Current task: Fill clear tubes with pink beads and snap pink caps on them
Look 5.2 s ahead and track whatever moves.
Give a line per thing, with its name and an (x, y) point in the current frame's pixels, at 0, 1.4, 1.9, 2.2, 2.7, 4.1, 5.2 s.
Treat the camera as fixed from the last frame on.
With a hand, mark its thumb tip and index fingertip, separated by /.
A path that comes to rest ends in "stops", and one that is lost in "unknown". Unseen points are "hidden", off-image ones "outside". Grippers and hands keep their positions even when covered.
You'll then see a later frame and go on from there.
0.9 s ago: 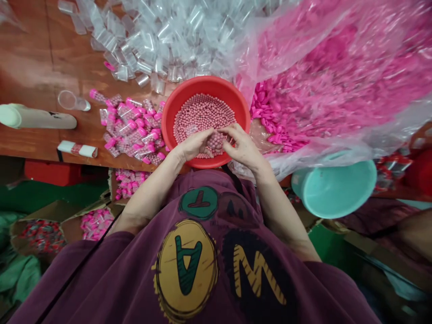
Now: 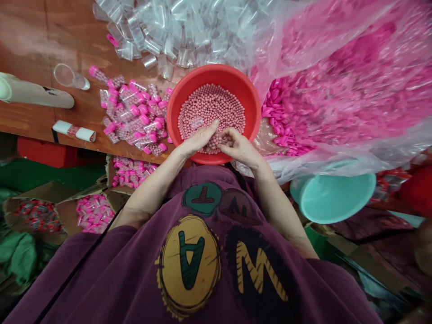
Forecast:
clear plastic tube: (215, 138) (218, 142) (217, 138) (231, 138) (223, 144) (222, 159) (219, 147)
pink plastic cap: hidden hidden (266, 128) (244, 129) (231, 138) (230, 159) (222, 139)
left hand: (219, 118)/(217, 143) (225, 131)/(224, 139) (224, 139)/(223, 135) (237, 139)/(235, 135) (235, 148)/(230, 147) (234, 159)/(223, 164) (222, 146)/(222, 147)
right hand: (216, 147)/(219, 139) (262, 137)/(263, 131) (261, 123)/(262, 124) (242, 134)/(241, 124) (232, 142)/(232, 137) (239, 133)/(227, 132) (212, 153)/(223, 131)

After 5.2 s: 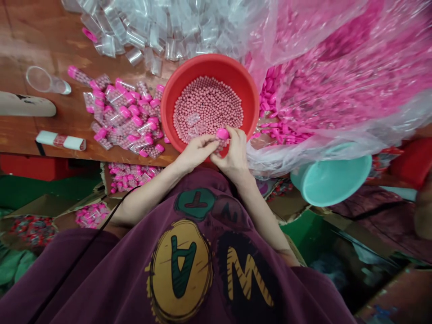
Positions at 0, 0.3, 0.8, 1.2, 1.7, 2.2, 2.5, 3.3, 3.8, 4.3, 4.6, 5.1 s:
clear plastic tube: (220, 143) (217, 145) (133, 120) hidden hidden hidden hidden hidden hidden hidden hidden hidden
pink plastic cap: (222, 134) (220, 136) (138, 110) hidden hidden hidden hidden hidden hidden hidden hidden hidden
clear plastic tube: (193, 120) (193, 120) (195, 119) (197, 125) (211, 127) (203, 108) (222, 112) (231, 123) (216, 124) (222, 132) (223, 133) (225, 136)
pink plastic cap: hidden hidden hidden hidden hidden hidden hidden (245, 112) (233, 127) (225, 122) (227, 123) (228, 127)
left hand: (223, 142)/(223, 143) (220, 135)/(219, 146) (140, 118)/(138, 110) (192, 125)/(197, 122) (211, 136)/(213, 120) (208, 116)/(210, 108) (222, 119)/(225, 119) (236, 129)/(231, 119) (214, 125)/(216, 119) (221, 126)/(223, 121) (224, 127)/(224, 122) (228, 126)/(226, 123)
right hand: (213, 150)/(222, 126) (208, 149)/(216, 131) (194, 123)/(199, 114) (196, 121)/(198, 122) (212, 120)/(213, 121) (226, 133)/(225, 139) (258, 138)/(255, 135) (250, 113)/(244, 107) (235, 128)/(228, 123) (230, 123)/(226, 121) (232, 124)/(228, 122) (235, 140)/(226, 126)

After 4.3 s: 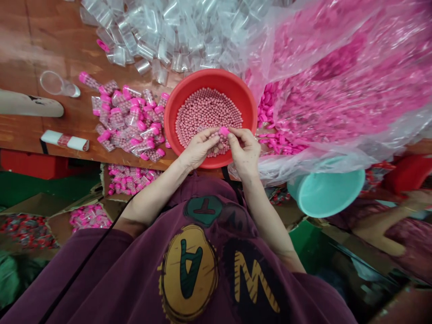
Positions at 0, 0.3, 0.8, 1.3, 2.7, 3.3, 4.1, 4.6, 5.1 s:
clear plastic tube: (221, 140) (222, 141) (224, 144) (226, 148) (192, 145) hidden hidden hidden hidden
pink plastic cap: (224, 131) (226, 132) (227, 137) (230, 142) (197, 139) hidden hidden hidden hidden
clear plastic tube: hidden hidden hidden (205, 133) hidden (209, 134) (223, 141) (233, 141) (224, 139)
pink plastic cap: hidden hidden hidden hidden hidden hidden (267, 140) (264, 136) (229, 135)
left hand: (220, 135)/(222, 130) (223, 136)/(223, 131) (226, 135)/(225, 133) (230, 143)/(227, 139) (196, 138)/(194, 138) (203, 139)/(210, 135) (222, 147)/(225, 141) (235, 146)/(237, 137) (233, 141)/(233, 132)
right hand: (229, 132)/(225, 130) (231, 133)/(227, 131) (233, 149)/(225, 136) (220, 154)/(226, 134) (192, 155)/(197, 133) (209, 142)/(205, 130) (261, 145)/(262, 138) (274, 132)/(272, 127) (233, 142)/(233, 134)

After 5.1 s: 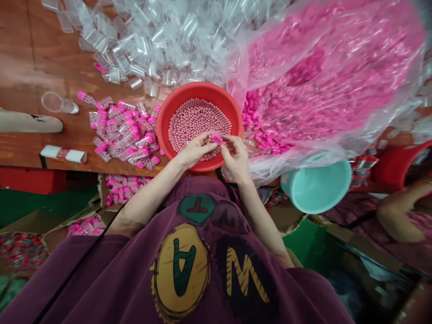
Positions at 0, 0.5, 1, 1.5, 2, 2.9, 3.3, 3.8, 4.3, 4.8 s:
clear plastic tube: (212, 142) (212, 143) (207, 151) (208, 151) (210, 150) (212, 154) (210, 155) (196, 153) hidden hidden
pink plastic cap: (217, 139) (230, 137) (213, 143) (214, 145) (214, 143) (218, 148) (217, 150) (201, 149) hidden hidden
clear plastic tube: (189, 146) (189, 146) (189, 146) (189, 146) (189, 146) (189, 146) (189, 146) (189, 146) (193, 147) (198, 142)
left hand: (220, 144)/(220, 136) (210, 149)/(217, 139) (213, 146)/(214, 151) (213, 147)/(211, 154) (221, 142)/(217, 149) (222, 150)/(220, 155) (217, 156)/(219, 151) (200, 153)/(203, 151) unknown
right hand: (220, 144)/(221, 137) (229, 141)/(228, 135) (215, 147)/(214, 146) (217, 150)/(211, 137) (215, 149)/(209, 136) (207, 157)/(214, 144) (206, 159)/(213, 147) (197, 156)/(198, 144) (189, 149)/(196, 140) (197, 147)/(200, 142)

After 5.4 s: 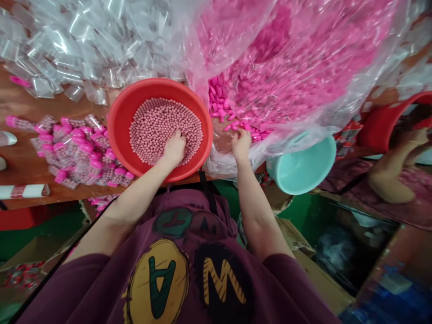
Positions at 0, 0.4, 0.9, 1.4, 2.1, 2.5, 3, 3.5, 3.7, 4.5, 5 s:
clear plastic tube: (181, 134) (187, 142) (179, 149) (172, 142) (167, 156) (168, 152) (173, 156) (172, 155) (172, 158) (172, 160) (169, 163)
pink plastic cap: hidden hidden (232, 120) (179, 133) (164, 147) (177, 145) (175, 148) (172, 147) (173, 148) (175, 149) (172, 153)
left hand: (178, 145)/(185, 144) (192, 149)/(192, 138) (175, 141)/(188, 141) (168, 140)/(177, 134) (166, 156)/(170, 151) (163, 151)/(172, 141) (171, 152)/(176, 145) (174, 155)/(180, 149) (172, 151)/(180, 149) (174, 151)/(179, 146) (172, 153)/(178, 155)
right hand: (236, 134)/(234, 130) (232, 122)/(234, 119) (228, 117)/(227, 117) (179, 138)/(178, 125) (171, 151)/(161, 143) (178, 151)/(171, 136) (178, 153)/(171, 142) (175, 151)/(174, 144) (175, 150)/(175, 145) (177, 151)/(175, 147) (182, 160)/(174, 149)

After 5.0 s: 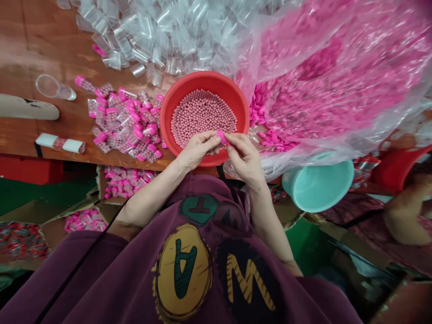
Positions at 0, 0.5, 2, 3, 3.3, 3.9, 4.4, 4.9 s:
clear plastic tube: (217, 144) (215, 145) (212, 154) (200, 149) (198, 150) (197, 151) (131, 124) hidden
pink plastic cap: (221, 136) (219, 139) (218, 155) (204, 144) (201, 145) (197, 144) (131, 116) hidden
clear plastic tube: hidden hidden hidden hidden hidden hidden (189, 144) (197, 136)
left hand: (225, 134)/(224, 140) (224, 139)/(222, 141) (215, 155)/(218, 152) (203, 148)/(205, 149) (201, 148)/(204, 146) (199, 144)/(198, 142) (138, 117)/(136, 109) unknown
right hand: (227, 145)/(222, 134) (205, 154)/(218, 133) (206, 137)/(208, 140) (202, 149)/(202, 144) (200, 149)/(199, 148) (193, 162)/(203, 136) (189, 147)/(185, 142) (197, 144)/(193, 134)

